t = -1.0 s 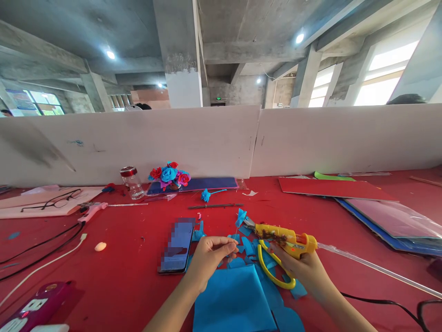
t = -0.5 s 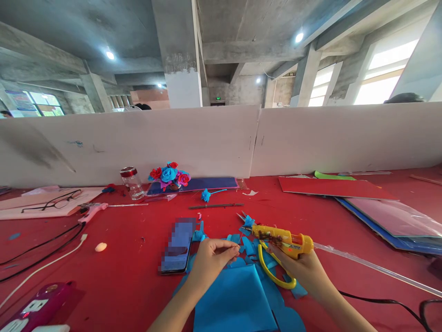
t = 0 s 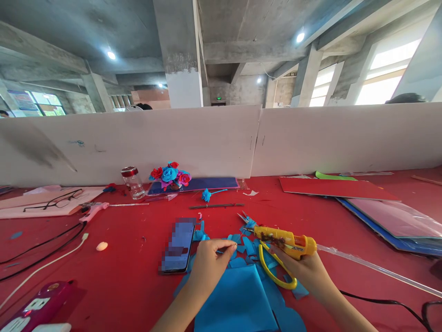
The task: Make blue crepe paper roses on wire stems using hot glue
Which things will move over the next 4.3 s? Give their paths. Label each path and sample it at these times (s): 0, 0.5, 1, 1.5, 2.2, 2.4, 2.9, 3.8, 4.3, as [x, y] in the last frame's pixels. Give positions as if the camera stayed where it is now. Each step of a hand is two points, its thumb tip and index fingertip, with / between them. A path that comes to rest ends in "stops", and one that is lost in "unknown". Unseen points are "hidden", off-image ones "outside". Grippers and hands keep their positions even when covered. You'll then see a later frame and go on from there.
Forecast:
yellow hot glue gun: [289, 243] [319, 229] [302, 245] [292, 245] [290, 243] [286, 245] [287, 245] [291, 246] [295, 245]
blue paper rosebud on wire stem: [249, 226] [252, 247] [248, 226] stops
left hand: [236, 244]/[241, 248] [238, 245]/[243, 245] [244, 248]/[247, 253] [243, 249]/[246, 249] [245, 249]/[247, 251] [242, 249]/[246, 252] [240, 249]/[243, 248] [250, 252]/[249, 253] [249, 253]/[249, 255]
right hand: [271, 248]/[270, 244] [296, 227]/[299, 237] [281, 248]/[284, 256] [271, 248]/[270, 247] [270, 248]/[269, 246] [268, 249]/[268, 248] [268, 249]/[268, 248] [269, 249]/[274, 255] [272, 246]/[274, 250]

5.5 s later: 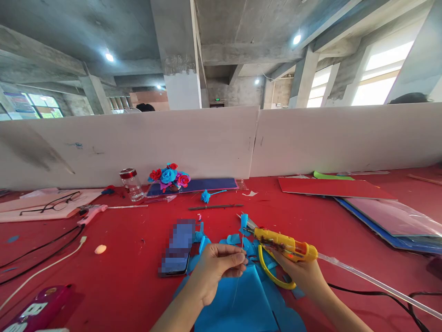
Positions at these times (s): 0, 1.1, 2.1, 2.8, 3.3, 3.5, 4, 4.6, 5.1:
yellow hot glue gun: [290, 246] [288, 247] [286, 254] stops
left hand: [249, 253]/[247, 254] [248, 253]/[246, 254] [241, 249]/[242, 252] stops
right hand: [269, 248]/[270, 248] [268, 249]/[268, 248] [271, 252]/[269, 251] [271, 252]/[272, 254] [272, 252]/[272, 251] [272, 251]/[272, 252] [272, 252]/[273, 254] [273, 253]/[275, 258] [273, 252]/[272, 253]

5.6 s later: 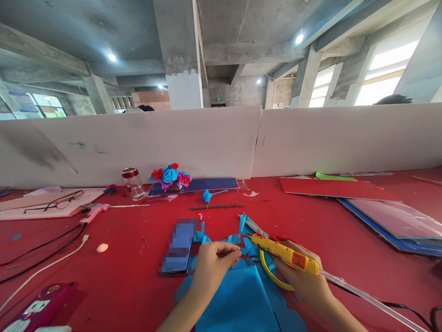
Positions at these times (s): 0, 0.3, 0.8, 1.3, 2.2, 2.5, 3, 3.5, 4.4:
yellow hot glue gun: [289, 256] [288, 256] [289, 256] [299, 244] [302, 231] [300, 221] [308, 222] stops
blue paper rosebud on wire stem: [242, 224] [242, 224] [243, 225] [239, 221] [249, 249] [254, 262] [220, 214] [204, 200] [205, 201]
left hand: [241, 250]/[243, 256] [244, 251]/[245, 255] [242, 252]/[245, 255] [239, 246]/[242, 248] [245, 251]/[251, 258] [237, 248]/[246, 250] [226, 231]/[228, 230] [213, 222]/[213, 220] [211, 222]/[213, 221]
right hand: [275, 254]/[275, 257] [274, 254]/[274, 254] [273, 253]/[274, 254] [279, 244]/[280, 244] [286, 230]/[293, 243] [291, 226]/[296, 230] [312, 226]/[315, 230] [241, 251]/[236, 255] unknown

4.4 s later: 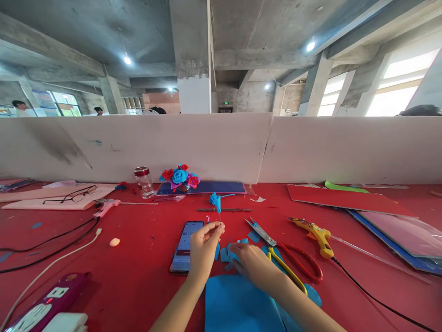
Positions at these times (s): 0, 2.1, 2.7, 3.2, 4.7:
yellow hot glue gun: [317, 232] hidden [295, 212] [287, 237] [288, 239]
blue paper rosebud on wire stem: [217, 204] [229, 221] [234, 215] [241, 219] [242, 220]
left hand: [223, 225]/[223, 224] [236, 236]/[238, 235] [242, 237]/[244, 238] [247, 243]/[250, 250] [250, 245]/[252, 254]

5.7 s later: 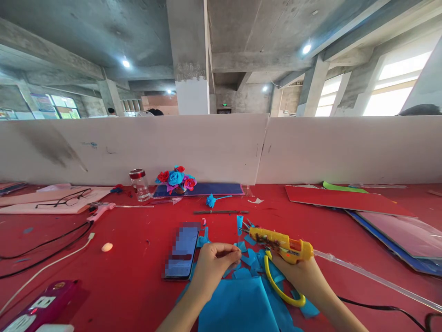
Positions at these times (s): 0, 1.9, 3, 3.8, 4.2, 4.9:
yellow hot glue gun: [286, 245] [342, 247] stops
blue paper rosebud on wire stem: [240, 224] [226, 215] [235, 219] [240, 227] [242, 227] [244, 228]
left hand: [243, 250]/[245, 254] [228, 237]/[230, 238] [235, 244]/[238, 248] [240, 250]/[245, 257] [240, 249]/[245, 250] [239, 249]/[245, 250]
right hand: [271, 250]/[279, 258] [314, 264]/[305, 261] [251, 221]/[248, 225] [251, 230]/[247, 237] [251, 230]/[247, 234] [250, 238]/[257, 240]

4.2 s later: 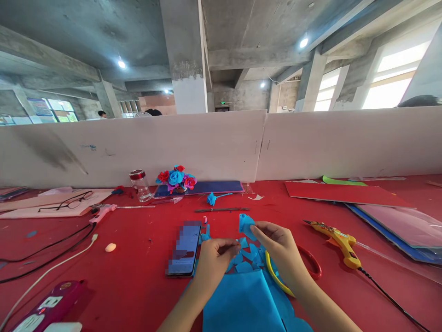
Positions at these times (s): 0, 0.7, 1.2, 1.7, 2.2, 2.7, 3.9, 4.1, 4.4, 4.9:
blue paper rosebud on wire stem: [242, 223] [244, 224] [246, 225] [250, 226] [248, 227] [249, 251] [245, 247] [245, 244] [247, 243] [250, 244]
blue crepe paper petal: [247, 226] [247, 224] [250, 226] [252, 227] [251, 228] [251, 252] [249, 247] [249, 244] [251, 243] [254, 244]
left hand: [241, 244]/[245, 245] [240, 245]/[246, 245] [243, 246]/[247, 245] [243, 247]/[248, 247] [239, 244]/[243, 244] [234, 245]/[242, 242] [228, 244]/[235, 236] [227, 243]/[234, 235] [227, 243]/[235, 234] [230, 245]/[237, 238]
right hand: [251, 225]/[247, 230] [250, 233]/[257, 235] [247, 233]/[257, 242] [248, 232]/[262, 248] [255, 232]/[260, 244] [274, 236]/[266, 217] [249, 251]/[246, 239] [249, 248]/[247, 237] [249, 244]/[247, 237] [252, 244]/[247, 241]

